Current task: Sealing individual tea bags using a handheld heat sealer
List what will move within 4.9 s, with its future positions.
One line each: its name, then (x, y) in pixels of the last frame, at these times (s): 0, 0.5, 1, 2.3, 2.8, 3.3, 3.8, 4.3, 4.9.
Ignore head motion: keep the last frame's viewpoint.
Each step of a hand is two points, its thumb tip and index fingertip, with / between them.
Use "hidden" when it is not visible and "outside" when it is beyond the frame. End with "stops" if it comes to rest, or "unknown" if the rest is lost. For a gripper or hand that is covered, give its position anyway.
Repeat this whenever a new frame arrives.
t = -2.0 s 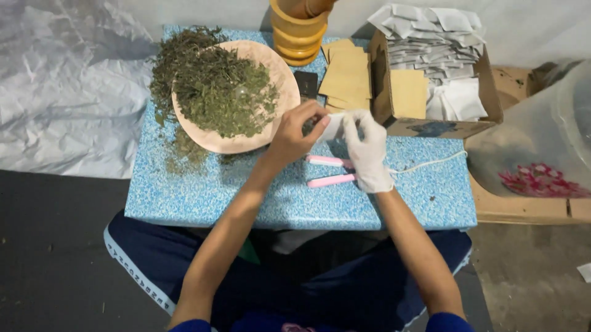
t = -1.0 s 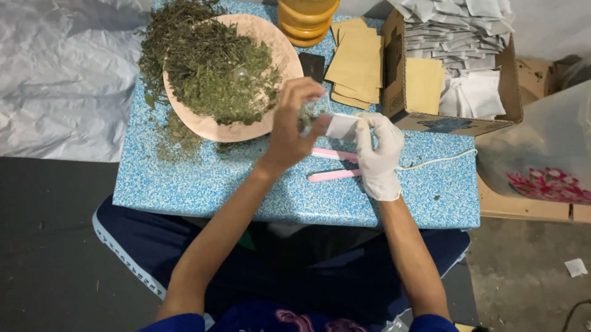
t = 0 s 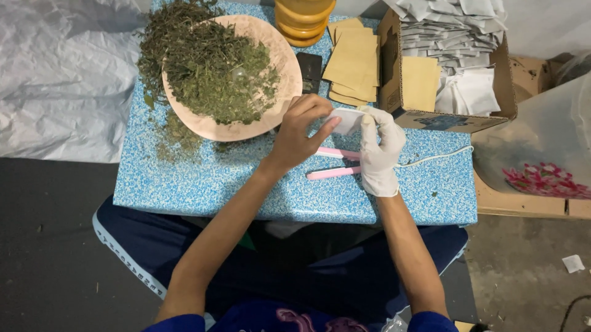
white tea bag: (345, 121) (342, 124) (329, 107) (317, 106) (320, 114) (321, 117) stops
pink handheld heat sealer: (341, 163) (341, 163) (341, 163) (375, 90) (340, 109) stops
left hand: (340, 118)/(336, 116) (337, 114)/(337, 111) (319, 103)/(317, 99) (303, 99)/(306, 103) (312, 102)/(316, 109) (315, 105)/(319, 108) stops
right hand: (368, 114)/(362, 113) (369, 110)/(366, 106) (363, 119)/(359, 107) (364, 88)/(375, 66) (316, 120)/(340, 100) stops

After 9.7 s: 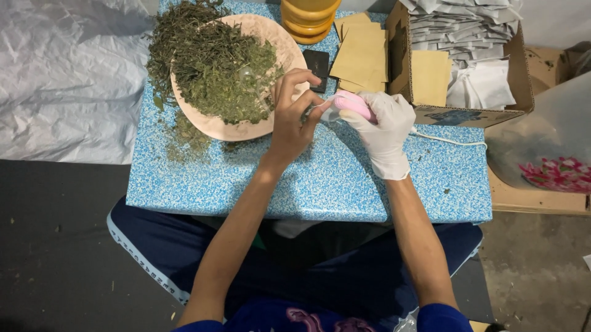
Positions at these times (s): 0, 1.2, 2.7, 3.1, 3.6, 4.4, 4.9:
white tea bag: (330, 111) (325, 106) (320, 99) (313, 92) (332, 106) (334, 117) (332, 116)
pink handheld heat sealer: (359, 108) (360, 108) (364, 106) (375, 99) (360, 103) (358, 109) (358, 109)
left hand: (330, 101)/(323, 108) (321, 95)/(313, 105) (310, 90)/(303, 102) (298, 89)/(300, 96) (325, 100)/(323, 105) (335, 107)/(336, 110) (335, 110)/(333, 109)
right hand: (333, 112)/(356, 104) (335, 109)/(357, 107) (339, 106)/(361, 104) (353, 102)/(372, 92) (334, 118)/(355, 91) (330, 116)/(351, 101) (330, 116)/(350, 104)

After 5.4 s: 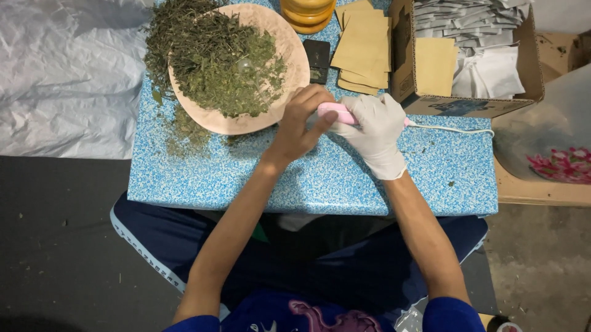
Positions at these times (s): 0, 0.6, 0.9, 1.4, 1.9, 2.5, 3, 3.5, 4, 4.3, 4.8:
left hand: (339, 114)/(340, 112) (335, 107)/(334, 107) (332, 99)/(333, 104) (341, 106)/(335, 109) (343, 117)/(331, 111) (334, 106)/(318, 112) (337, 106)/(318, 111) (337, 106)/(318, 110) (337, 106)/(316, 109) (335, 104)/(316, 107) (333, 101)/(316, 108)
right hand: (321, 118)/(342, 109) (349, 90)/(353, 102) (351, 71)/(357, 92) (350, 74)/(355, 96) (367, 70)/(351, 99) (372, 72)/(354, 101) (377, 70)/(353, 100) (381, 70)/(355, 100) (377, 69)/(355, 99) (378, 70)/(354, 99) (384, 69)/(357, 100)

